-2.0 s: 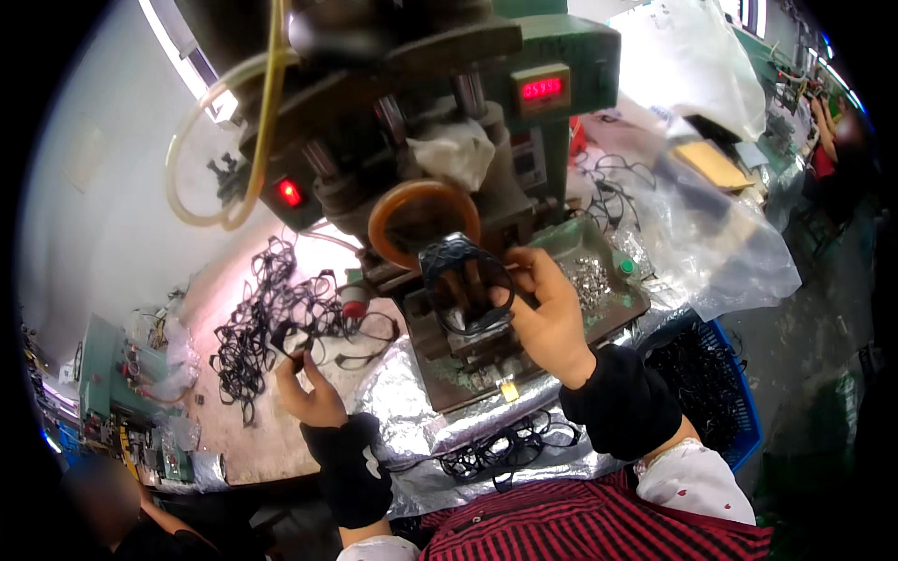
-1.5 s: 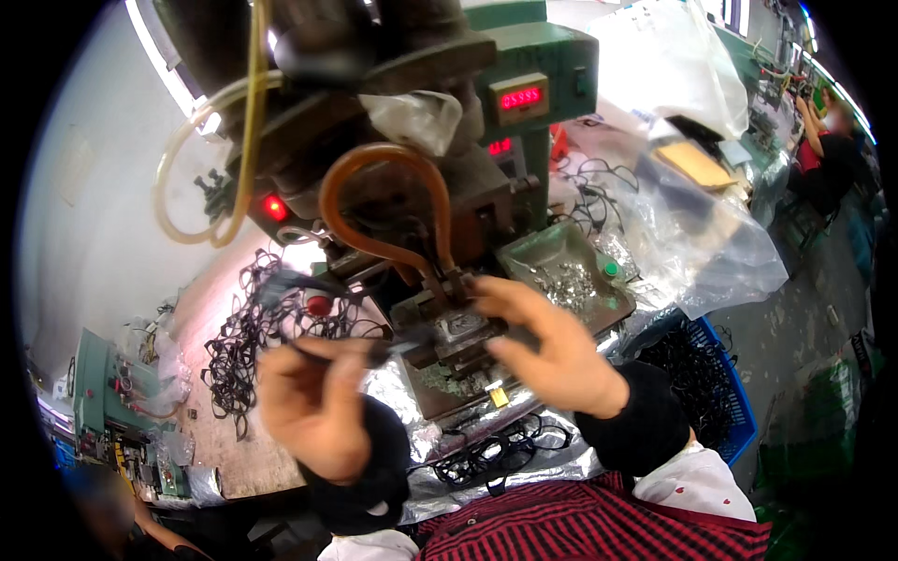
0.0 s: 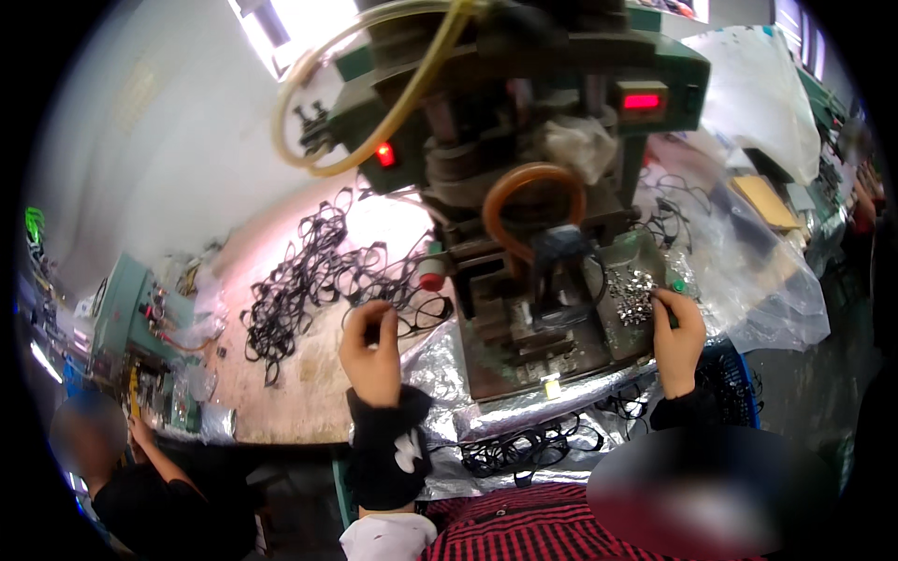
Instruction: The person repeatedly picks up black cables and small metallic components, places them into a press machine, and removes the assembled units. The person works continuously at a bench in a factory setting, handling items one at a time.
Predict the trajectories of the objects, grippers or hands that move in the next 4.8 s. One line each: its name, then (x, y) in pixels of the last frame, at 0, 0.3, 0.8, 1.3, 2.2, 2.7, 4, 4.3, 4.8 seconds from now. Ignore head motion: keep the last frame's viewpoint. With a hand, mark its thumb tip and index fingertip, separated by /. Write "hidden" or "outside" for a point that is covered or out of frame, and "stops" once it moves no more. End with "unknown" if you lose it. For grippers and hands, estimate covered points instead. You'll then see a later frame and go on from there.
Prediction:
black eyeglass frame: hidden (405, 312) (362, 287) (530, 274) (574, 275) (574, 275) hidden hidden hidden
black eyeglass frame: hidden hidden hidden hidden hidden hidden (514, 270) (538, 275) (556, 269)
left hand: (391, 317)/(388, 310) (399, 331)/(397, 326) (382, 327)/(337, 281) (544, 320)/(522, 305) (338, 300)/(329, 290) (336, 313)/(327, 320) (529, 321)/(514, 307) (548, 326)/(537, 309) (404, 378)/(384, 357)
right hand: (659, 304)/(659, 293) (616, 307)/(613, 293) (551, 295)/(563, 256) (642, 332)/(656, 319) (650, 298)/(652, 286) (688, 324)/(688, 314) (632, 289)/(641, 276) (647, 273)/(652, 270) (646, 287)/(650, 280)

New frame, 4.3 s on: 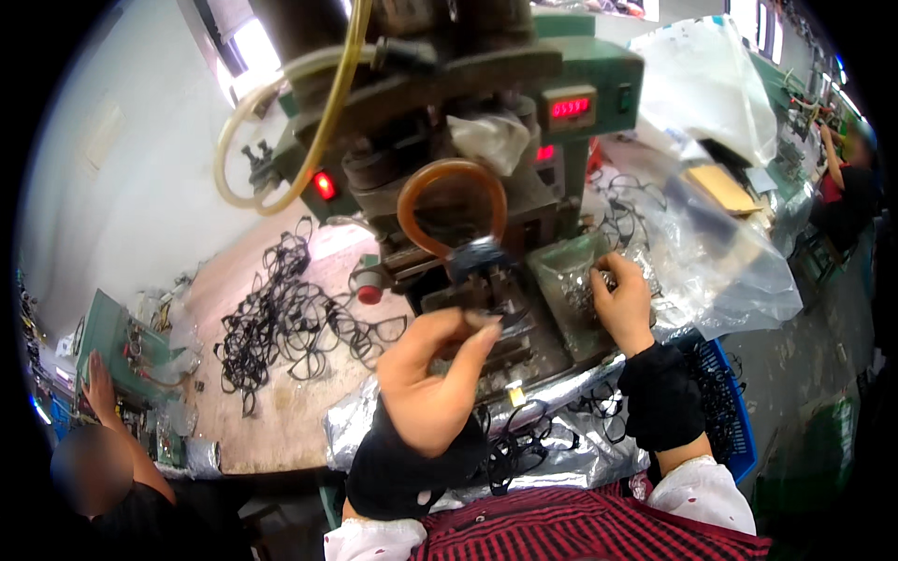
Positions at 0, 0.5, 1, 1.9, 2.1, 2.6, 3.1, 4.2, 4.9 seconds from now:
black eyeglass frame: (488, 288) (506, 280) (506, 280) hidden hidden hidden hidden hidden hidden
black eyeglass frame: hidden hidden hidden (342, 345) (392, 330) (506, 273) (518, 279) (468, 291) hidden
left hand: (489, 335)/(476, 320) (362, 397)/(341, 378) (394, 384)/(384, 356) (337, 351)/(327, 342) (418, 360)/(402, 352) (490, 324)/(483, 314) (345, 350)/(355, 327) (337, 322)/(334, 312) (479, 328)/(466, 317)
right hand: (597, 273)/(602, 269) (597, 286)/(601, 279) (623, 302)/(622, 294) (492, 322)/(503, 273) (545, 312)/(541, 281) (594, 270)/(597, 267) (591, 287)/(591, 275) (503, 303)/(512, 266) (585, 283)/(594, 275)

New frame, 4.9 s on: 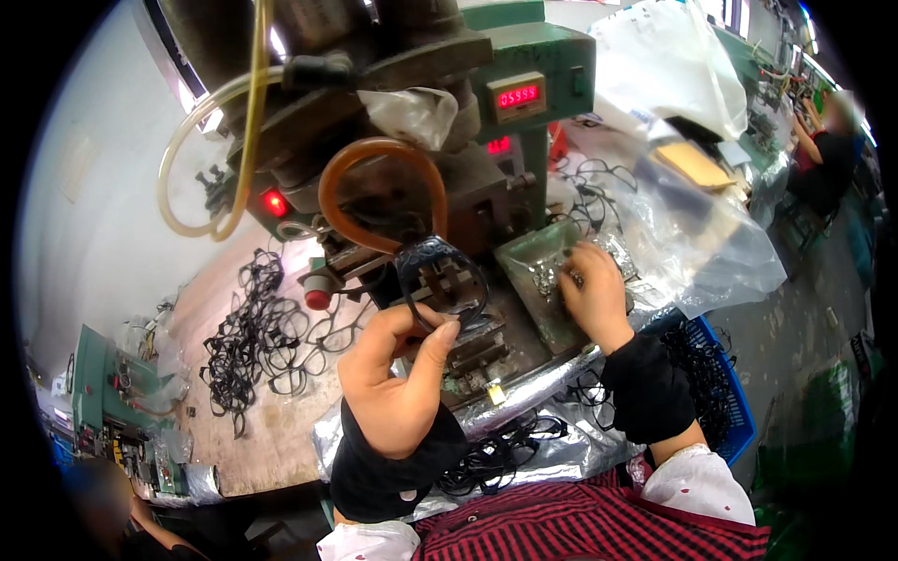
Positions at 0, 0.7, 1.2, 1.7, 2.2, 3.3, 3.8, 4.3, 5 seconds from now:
black eyeglass frame: hidden (343, 329) (353, 345) (315, 349) (324, 367) (451, 282) (492, 277) (492, 277) (456, 291)
black eyeglass frame: hidden hidden hidden hidden hidden hidden (308, 314) (334, 303) (336, 344)
left hand: (451, 331)/(437, 321) (296, 341)/(286, 329) (349, 328)/(339, 334) (336, 371)/(328, 358) (268, 377)/(254, 361) (460, 328)/(450, 318) (348, 379)/(336, 366) (337, 313)/(337, 314) (319, 351)/(309, 348)
right hand: (564, 275)/(572, 266) (570, 269)/(579, 264) (594, 290)/(596, 279) (563, 262)/(565, 259) (463, 315)/(467, 274) (570, 267)/(577, 263) (574, 260)/(575, 251) (598, 293)/(594, 284) (478, 301)/(489, 257)

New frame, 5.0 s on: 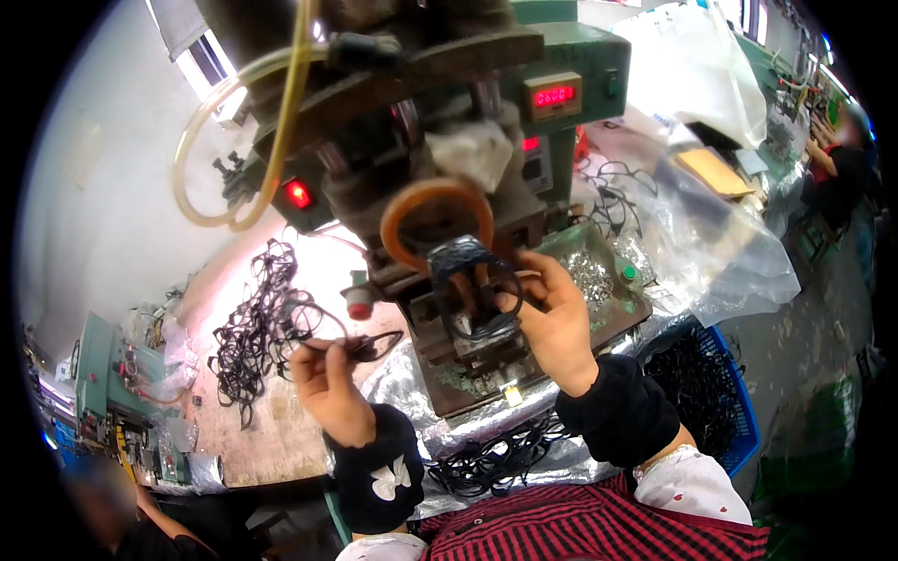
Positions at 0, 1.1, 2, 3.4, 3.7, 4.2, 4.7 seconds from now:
black eyeglass frame: (351, 341) (504, 280) (504, 280) hidden hidden hidden hidden
black eyeglass frame: hidden (276, 387) (345, 353) (469, 292) stops
black eyeglass frame: hidden hidden hidden hidden hidden (313, 320) (354, 365)
left hand: (333, 348)/(323, 344) (475, 368)/(456, 353) (332, 352)/(335, 352) (492, 348)/(479, 323) (333, 372)/(316, 355) (323, 326)/(318, 328) (360, 343)/(356, 334)
right hand: (499, 301)/(510, 257) (591, 257)/(593, 252) (576, 309)/(565, 293) (585, 263)/(589, 255) (601, 278)/(600, 267) (633, 297)/(634, 289) (504, 298)/(515, 254)

